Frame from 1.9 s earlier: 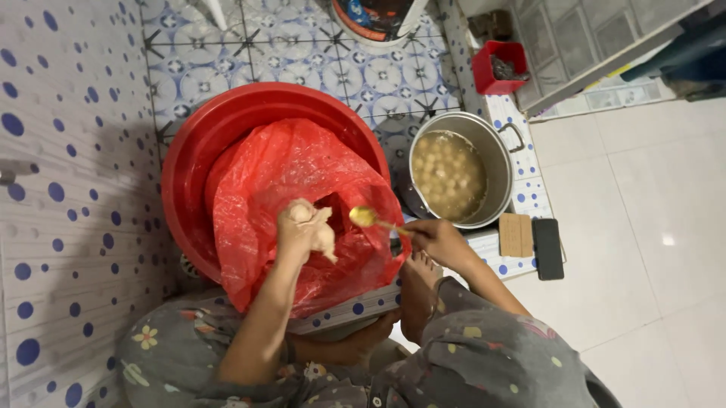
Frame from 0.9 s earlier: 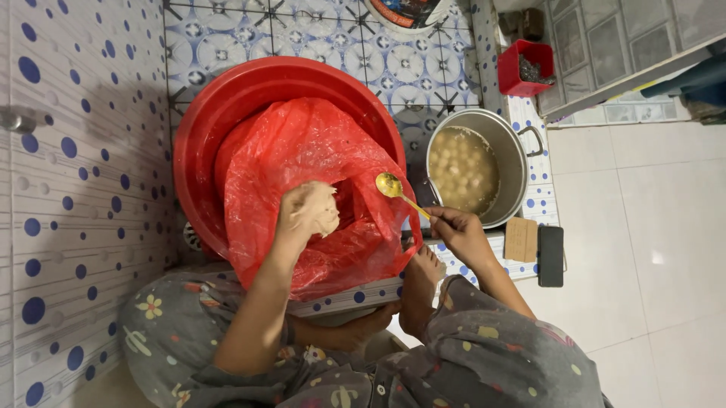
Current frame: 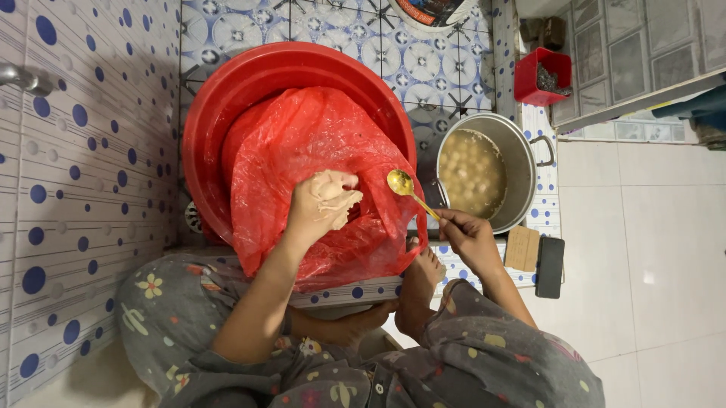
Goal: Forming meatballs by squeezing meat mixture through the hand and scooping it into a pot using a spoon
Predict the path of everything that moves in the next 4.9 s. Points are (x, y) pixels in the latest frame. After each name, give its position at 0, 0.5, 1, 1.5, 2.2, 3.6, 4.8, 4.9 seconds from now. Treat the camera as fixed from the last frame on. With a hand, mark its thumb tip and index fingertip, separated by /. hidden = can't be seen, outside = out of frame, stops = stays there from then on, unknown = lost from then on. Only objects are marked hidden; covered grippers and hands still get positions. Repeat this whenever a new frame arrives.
gold spoon: (420, 201) (401, 181) (375, 185) (383, 205) (476, 209) (385, 232) (389, 224) (395, 218)
raw meatball: hidden hidden (334, 181) (361, 191) hidden hidden hidden hidden
left hand: (355, 198)/(350, 184) (355, 187)/(352, 188) (362, 184)/(350, 189) (352, 191)/(348, 188) (355, 185)/(342, 190) (340, 178)/(339, 186) (357, 202)/(347, 208) (358, 198)/(349, 201)
right hand: (442, 222)/(435, 213) (427, 205)/(415, 193) (410, 219)/(395, 204) (417, 222)/(407, 215) (484, 227)/(479, 217) (409, 241)/(400, 237) (418, 238)/(409, 233) (420, 233)/(411, 228)

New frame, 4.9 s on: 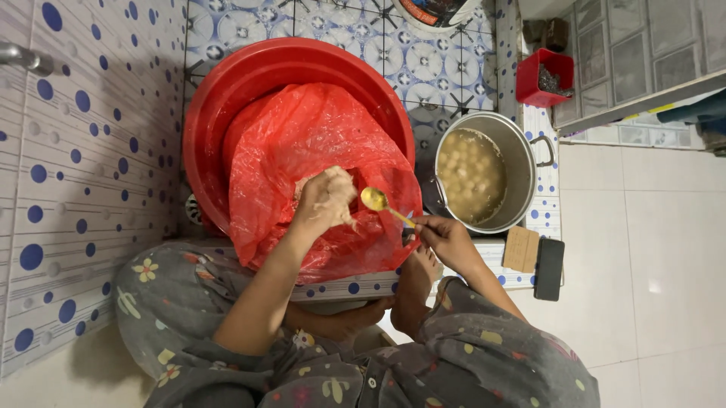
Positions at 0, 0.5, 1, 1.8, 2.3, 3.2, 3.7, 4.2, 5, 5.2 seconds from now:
gold spoon: (395, 212) (382, 184) (369, 203) (482, 210) (381, 225) (379, 245) (396, 233) (403, 216) (409, 199) (413, 186)
left hand: (357, 190)/(349, 193) (366, 199)/(355, 191) (350, 201)/(348, 194) (350, 196)/(334, 204) (346, 176)/(345, 176) (358, 194)/(343, 192) (367, 192)/(353, 189) (373, 192)/(367, 183) (366, 193)/(355, 190) (367, 196)/(357, 195)
right hand: (419, 228)/(410, 222) (412, 214)/(398, 198) (397, 220)/(388, 215) (488, 228)/(486, 219) (404, 230)/(393, 224) (406, 254)/(395, 249) (423, 248)/(411, 239) (427, 235)/(417, 226) (426, 217)/(418, 207) (434, 208)/(424, 198)

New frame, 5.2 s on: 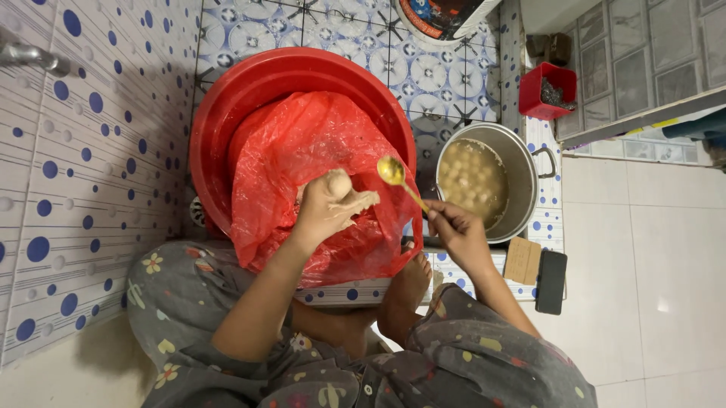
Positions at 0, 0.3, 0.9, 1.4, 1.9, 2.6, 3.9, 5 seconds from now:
gold spoon: (410, 192) (398, 182) (374, 197) (442, 202) (468, 193) (388, 224) (396, 220) (400, 187)
raw meatball: (338, 182) (341, 183) (346, 184) (427, 182) hidden hidden hidden hidden
left hand: (364, 200)/(354, 199) (371, 193)/(363, 181) (365, 196)/(360, 192) (353, 200)/(346, 200) (355, 195)/(344, 202) (379, 203)/(372, 198) (366, 208)/(354, 191) (368, 201)/(365, 179)
right hand: (430, 213)/(421, 204) (426, 214)/(413, 197) (400, 223)/(389, 210) (453, 220)/(449, 212) (475, 214)/(475, 203) (406, 229)/(396, 227) (419, 238)/(410, 230) (426, 217)/(416, 202)

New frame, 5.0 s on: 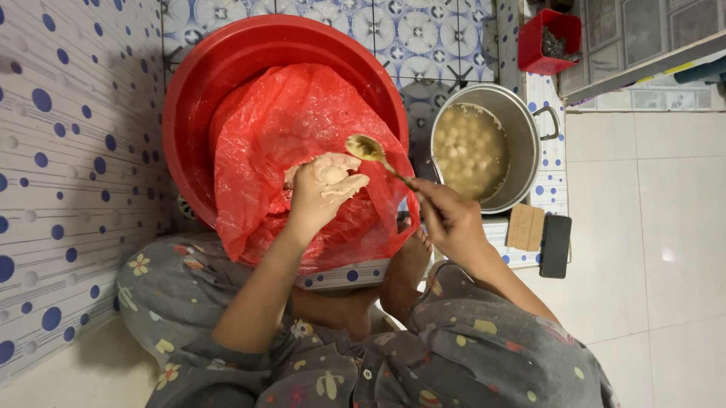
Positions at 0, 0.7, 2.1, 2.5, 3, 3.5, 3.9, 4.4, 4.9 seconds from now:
gold spoon: (389, 168) (373, 195) (461, 156) (501, 165) (513, 151) (371, 192) (340, 198) (360, 206) (351, 119)
handful of meat mixture: (331, 177) (333, 190) (321, 178) (312, 178) (303, 175) (293, 175) (301, 179) (293, 181) (308, 182)
raw meatball: (330, 173) (349, 179) hidden hidden hidden hidden hidden hidden hidden
left hand: (358, 184)/(353, 160) (346, 184)/(342, 184) (336, 182)/(324, 187) (334, 175)/(317, 184) (323, 166)/(305, 166) (318, 172)/(301, 155) (332, 177)/(325, 172) (314, 169)/(302, 169) (327, 169)/(313, 180)
right hand: (420, 198)/(408, 183) (399, 208)/(390, 203) (476, 171)/(468, 162) (513, 173)/(512, 174) (524, 170)/(525, 167) (407, 205)/(396, 203) (359, 204)/(347, 198) (380, 216)/(371, 212) (363, 128)/(349, 125)

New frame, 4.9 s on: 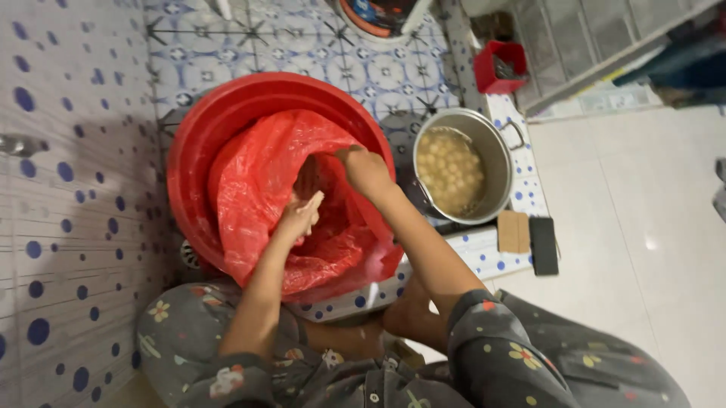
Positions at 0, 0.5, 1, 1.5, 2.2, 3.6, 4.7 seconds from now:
gold spoon: (336, 153) (339, 159) (343, 167) (353, 172) (316, 184) (465, 161) (467, 150)
red plastic bag: (306, 204) (294, 202) (293, 201) (293, 201) (293, 201) (293, 201) (282, 210)
handful of meat mixture: (303, 215) (269, 173) (291, 187) (291, 192) (292, 196) (297, 209) hidden
left hand: (319, 201)/(307, 212) (282, 175)/(281, 168) (316, 182)/(308, 177) (294, 176)/(294, 179) (314, 184)/(307, 183) (317, 217)/(309, 205) (243, 224)/(240, 225)
right hand: (348, 159)/(335, 159) (345, 139)/(336, 137) (367, 185)/(355, 176) (377, 194)/(364, 181) (349, 211)/(334, 197) (467, 178)/(467, 171) (472, 170)/(471, 163)

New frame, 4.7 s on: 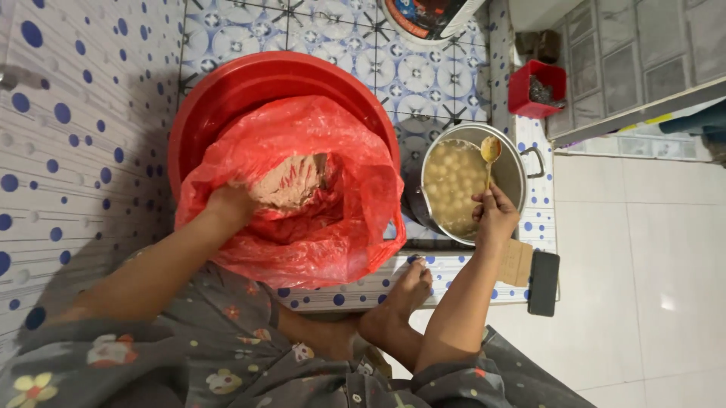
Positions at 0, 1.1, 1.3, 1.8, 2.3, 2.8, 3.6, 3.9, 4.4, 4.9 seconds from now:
gold spoon: (489, 170) (482, 170) (482, 168) (479, 166) (434, 161) (327, 152) (359, 177) (376, 179) (369, 182) (358, 181)
red plastic bag: (290, 193) (301, 195) (301, 195) (301, 195) (301, 195) (308, 196) (298, 191) stops
handful of meat mixture: hidden hidden hidden hidden (295, 186) (290, 182) (295, 179) (300, 175) stops
left hand: (250, 198)/(248, 199) (293, 174)/(293, 155) (294, 174)/(293, 154) (296, 194)/(291, 172) (308, 196)/(290, 202) (313, 183)/(304, 168) (316, 168)/(310, 163) (315, 163)/(306, 172) (320, 169)/(313, 170) (325, 163)/(318, 155)
right hand: (489, 191)/(491, 183) (483, 190)/(485, 183) (483, 190)/(486, 182) (480, 187)/(482, 180) (439, 190)/(439, 180) (346, 161)/(333, 154) (383, 196)/(368, 183) (395, 205)/(388, 191) (387, 207)/(380, 193) (377, 207)/(370, 194)

